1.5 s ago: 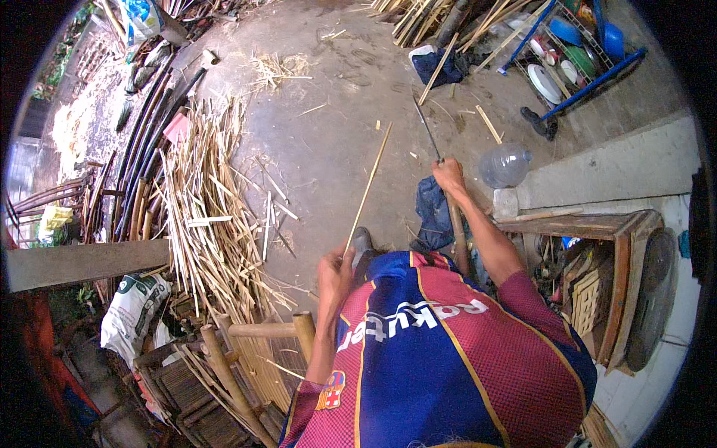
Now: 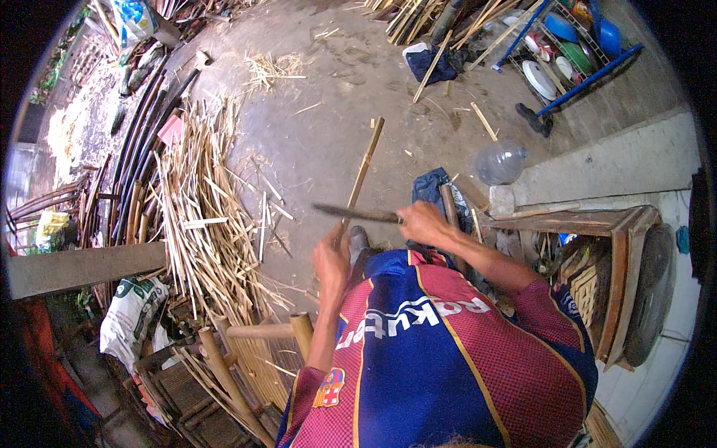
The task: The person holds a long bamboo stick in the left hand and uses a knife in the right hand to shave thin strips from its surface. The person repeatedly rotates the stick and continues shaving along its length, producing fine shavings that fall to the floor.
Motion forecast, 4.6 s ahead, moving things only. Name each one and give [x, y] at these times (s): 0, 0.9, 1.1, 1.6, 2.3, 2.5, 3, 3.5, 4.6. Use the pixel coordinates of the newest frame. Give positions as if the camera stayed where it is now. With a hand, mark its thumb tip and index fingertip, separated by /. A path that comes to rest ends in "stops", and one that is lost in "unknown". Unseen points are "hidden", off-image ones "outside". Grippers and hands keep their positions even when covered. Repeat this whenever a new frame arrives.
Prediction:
thin flat bamboo stick: [361, 179] [370, 189] [371, 190] [365, 172] [358, 181] [359, 186] [357, 206] [307, 153] [352, 178]
long knife with wooden handle: [367, 215] [409, 157] [401, 166] [381, 187] [393, 175] [385, 183] [391, 150] [382, 173] [369, 177]
left hand: [346, 234]/[339, 226] [352, 241]/[347, 231] [346, 249]/[343, 237] [342, 233]/[342, 215] [336, 243]/[337, 226] [342, 243]/[342, 228] [334, 232]/[323, 237] [357, 189]/[362, 185] [356, 230]/[356, 220]
right hand: [404, 218]/[409, 216] [422, 183]/[429, 183] [437, 169]/[444, 173] [411, 209]/[412, 203] [417, 199]/[421, 195] [419, 187]/[425, 185] [392, 167]/[396, 164] [373, 184]/[371, 198] [392, 194]/[394, 189]

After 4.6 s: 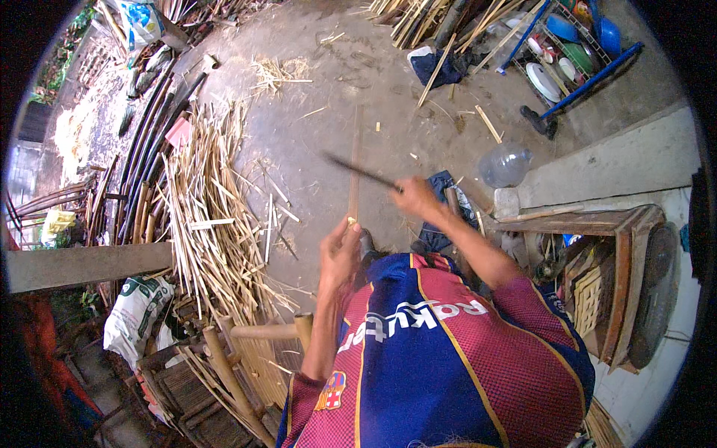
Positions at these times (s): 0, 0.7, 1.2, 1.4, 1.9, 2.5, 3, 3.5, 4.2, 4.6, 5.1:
thin flat bamboo stick: [355, 177] [361, 179] [352, 182] [353, 186] [358, 178] [358, 183] [347, 191] [360, 188] [355, 190] [359, 191] [359, 198]
long knife with wooden handle: [373, 177] [369, 174] [367, 174] [356, 183] [356, 197] [376, 166] [399, 146] [388, 148] [374, 173] [397, 148] [422, 132]
left hand: [359, 228]/[359, 218] [358, 228]/[366, 222] [347, 222]/[367, 228] [350, 224]/[370, 234] [349, 232]/[359, 239] [346, 239]/[364, 251] [344, 243]/[356, 247] [352, 239]/[354, 245] [352, 236]/[350, 237] [350, 240]/[350, 241] [345, 251]/[343, 251]
right hand: [396, 194]/[398, 189] [398, 191]/[398, 186] [395, 188]/[398, 186] [390, 190]/[389, 186] [393, 199]/[393, 191] [400, 183]/[404, 181] [415, 166]/[422, 169] [410, 163]/[415, 161] [402, 180]/[406, 179] [414, 169]/[419, 168] [433, 156]/[441, 158]

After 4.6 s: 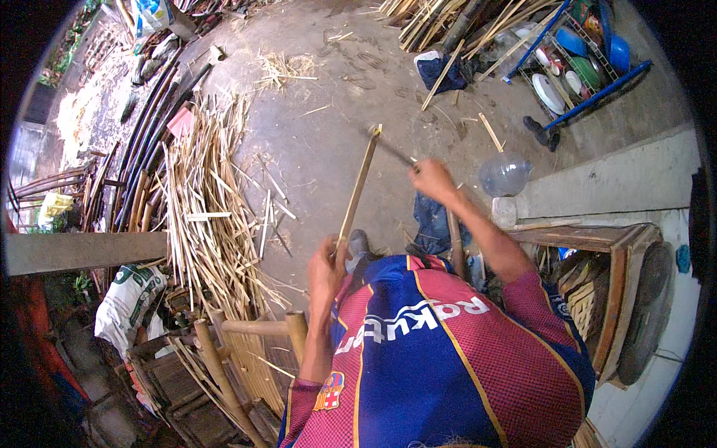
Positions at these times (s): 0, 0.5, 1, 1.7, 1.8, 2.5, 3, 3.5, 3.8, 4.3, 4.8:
thin flat bamboo stick: [356, 195] [356, 201] [365, 198] [359, 208] [342, 200] [350, 155] [350, 178] [358, 190] [349, 177] [362, 187] [353, 176]
long knife with wooden handle: [397, 152] [423, 137] [396, 162] [384, 154] [394, 156] [358, 184] [380, 157] [416, 127] [349, 221] [402, 148] [350, 210]
left hand: [345, 244]/[344, 244] [339, 254]/[337, 254] [347, 248]/[344, 244] [334, 230]/[323, 232] [324, 214]/[309, 212] [348, 196]/[352, 190] [352, 229]/[350, 217] [353, 243]/[350, 239] [351, 227]/[347, 225] [350, 242]/[350, 237] [352, 229]/[352, 225]
right hand: [412, 174]/[417, 174] [432, 163]/[440, 164] [418, 177]/[425, 176] [391, 179]/[400, 178] [389, 179]/[398, 185] [374, 202]/[386, 206] [400, 178]/[405, 179] [427, 153]/[433, 155] [385, 226]/[385, 221] [418, 164]/[422, 163] [389, 211]/[388, 205]

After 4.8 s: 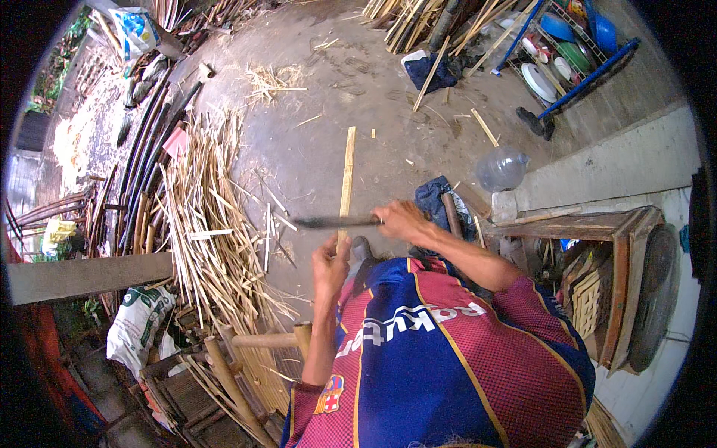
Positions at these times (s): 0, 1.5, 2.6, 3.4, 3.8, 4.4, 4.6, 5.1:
thin flat bamboo stick: [346, 188] [346, 185] [343, 184] [351, 206] [344, 197] [351, 201] [350, 203] [335, 218]
long knife with wooden handle: [347, 221] [350, 222] [399, 159] [368, 180] [369, 204] [382, 181] [432, 154] [376, 169]
left hand: [349, 241]/[349, 236] [348, 241]/[346, 231] [345, 239]/[338, 230] [348, 261]/[346, 252] [339, 251]/[334, 249] [338, 254]/[335, 257] [338, 257]/[332, 260] [314, 228]/[303, 222]
right hand: [386, 218]/[385, 212] [388, 215]/[386, 208] [405, 182]/[415, 189] [396, 186]/[402, 186] [396, 212]/[409, 211] [410, 202]/[415, 195] [430, 174]/[434, 174] [376, 192]/[386, 202]

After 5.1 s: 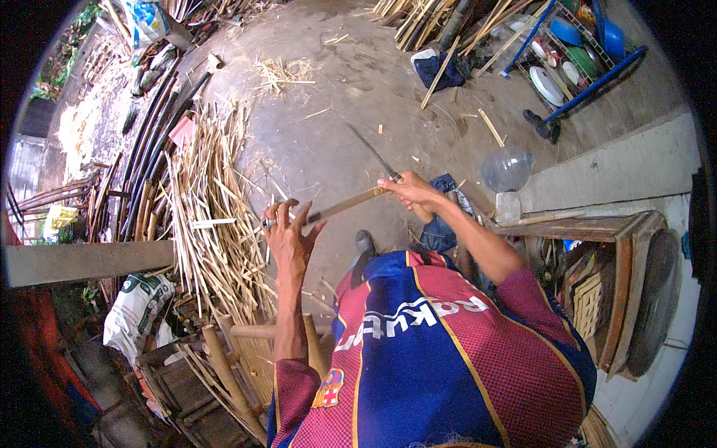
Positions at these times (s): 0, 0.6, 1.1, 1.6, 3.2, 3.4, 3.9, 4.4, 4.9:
thin flat bamboo stick: [339, 207] [326, 159] [357, 190] [348, 193] [286, 173] [293, 167] [294, 173] [288, 167] [289, 177]
long knife with wooden handle: [381, 160] [375, 176] [431, 131] [402, 144] [318, 180] [310, 193] [320, 180] [310, 204] [327, 170]
left hand: [318, 216]/[307, 209] [333, 197]/[342, 192] [350, 242]/[352, 233] [339, 237]/[341, 228] [278, 221]/[293, 222] [284, 216]/[296, 219] [281, 222]/[291, 224] [278, 212]/[290, 205] [283, 222]/[290, 215]
right hand: [381, 182]/[390, 193] [370, 197]/[383, 208] [429, 153]/[437, 160] [406, 167]/[412, 169] [339, 199]/[346, 193] [338, 205]/[336, 197] [347, 175]/[347, 169] [336, 205]/[341, 198] [353, 186]/[355, 179]

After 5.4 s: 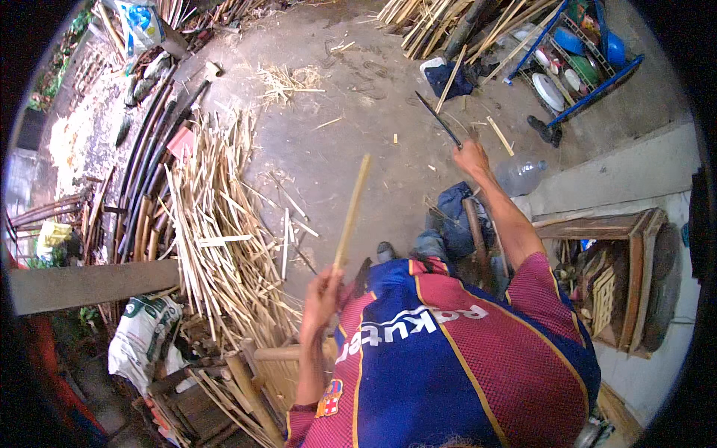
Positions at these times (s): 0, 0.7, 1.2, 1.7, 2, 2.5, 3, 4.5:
thin flat bamboo stick: [352, 214] [352, 197] [360, 201] [353, 186] [344, 193] [361, 193] [350, 184] [317, 181]
long knife with wooden handle: [445, 127] [395, 165] [439, 131] [373, 193] [417, 139] [413, 153] [372, 201] [383, 189]
left hand: [340, 272]/[345, 263] [347, 251]/[350, 244] [346, 254]/[340, 243] [349, 239]/[343, 232] [342, 246]/[334, 237] [350, 249]/[344, 242] [339, 239]/[332, 228] [360, 212]/[361, 210]
right hand: [453, 148]/[461, 151] [418, 185]/[422, 181] [439, 155]/[447, 159] [393, 208]/[399, 205] [427, 163]/[433, 165] [420, 165]/[426, 166] [404, 211]/[407, 207] [372, 201]/[372, 216]

